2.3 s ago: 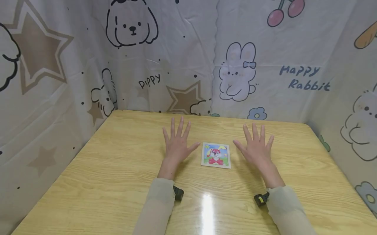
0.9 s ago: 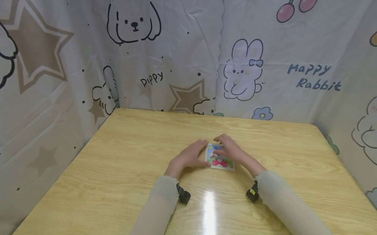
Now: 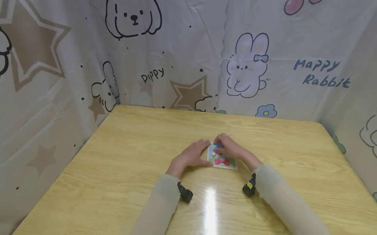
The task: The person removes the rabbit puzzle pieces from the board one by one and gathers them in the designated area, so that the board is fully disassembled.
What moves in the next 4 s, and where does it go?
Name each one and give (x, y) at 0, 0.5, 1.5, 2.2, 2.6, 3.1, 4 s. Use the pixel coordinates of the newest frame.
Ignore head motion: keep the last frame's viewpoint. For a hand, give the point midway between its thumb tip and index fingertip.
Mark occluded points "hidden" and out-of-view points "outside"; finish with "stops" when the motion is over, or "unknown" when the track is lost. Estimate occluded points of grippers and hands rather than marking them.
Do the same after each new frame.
blue puzzle piece with yellow sun: (214, 148) (213, 147) (215, 146) (230, 147) (236, 148) (246, 150) (247, 150)
right hand: (213, 146) (213, 146) (216, 142) (230, 144) (238, 144) (246, 146) (246, 147)

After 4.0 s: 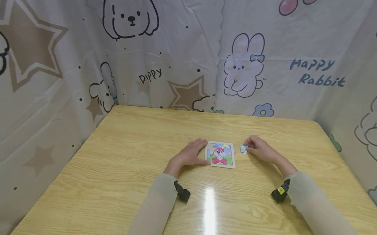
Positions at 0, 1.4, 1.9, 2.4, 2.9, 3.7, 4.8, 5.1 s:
blue puzzle piece with red patch: (220, 148) (220, 148) (220, 148) (218, 147) (219, 146) (218, 146) (232, 146) (239, 147)
right hand: (243, 146) (217, 145) (214, 146) (213, 146) (215, 145) (217, 143) (232, 144) (238, 144)

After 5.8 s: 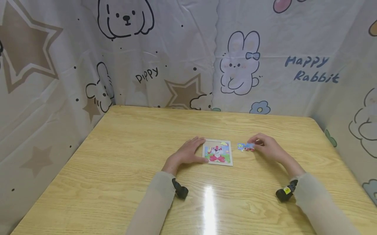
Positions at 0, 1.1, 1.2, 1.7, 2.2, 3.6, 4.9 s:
right hand: (249, 144) (250, 144) (250, 144) (240, 143) (226, 144) (221, 144) (223, 142)

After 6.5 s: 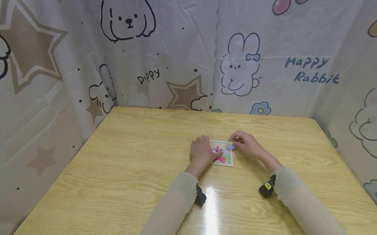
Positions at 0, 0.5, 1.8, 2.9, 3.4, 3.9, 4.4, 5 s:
blue puzzle piece with pale cloud: (230, 146) (243, 147) (265, 149) stops
left hand: (214, 145) (214, 145) (214, 145) (208, 149) (206, 149) unknown
right hand: (230, 141) (242, 142) (264, 144) (260, 144) (236, 143) (212, 146) (209, 149) (209, 148)

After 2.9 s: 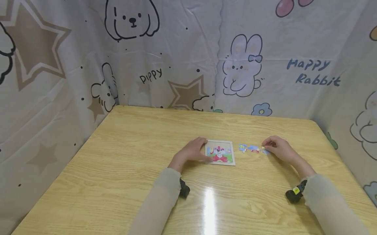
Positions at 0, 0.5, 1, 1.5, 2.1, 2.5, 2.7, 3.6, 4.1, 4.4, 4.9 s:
blue puzzle piece with rabbit ear: (211, 151) (211, 151) (211, 151) (210, 151) (210, 150) (210, 150) (210, 150) (212, 147) (226, 149) (233, 152) (242, 155)
right hand: (261, 145) (237, 144) (214, 146) (210, 149) (210, 148) (210, 146) (210, 146) (214, 143) (226, 145) (234, 148) (242, 152)

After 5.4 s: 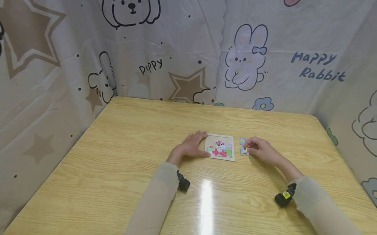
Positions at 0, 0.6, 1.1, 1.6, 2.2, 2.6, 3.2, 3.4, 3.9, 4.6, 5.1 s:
puzzle piece with rabbit face: (220, 146) (220, 146) (220, 146) (219, 146) (219, 145) (219, 145) (218, 144) (219, 144) (223, 143) (239, 148) (250, 151)
right hand: (244, 148) (236, 146) (220, 143) (218, 143) (219, 142) (219, 143) (218, 142) (218, 141) (224, 139) (239, 143) (251, 146)

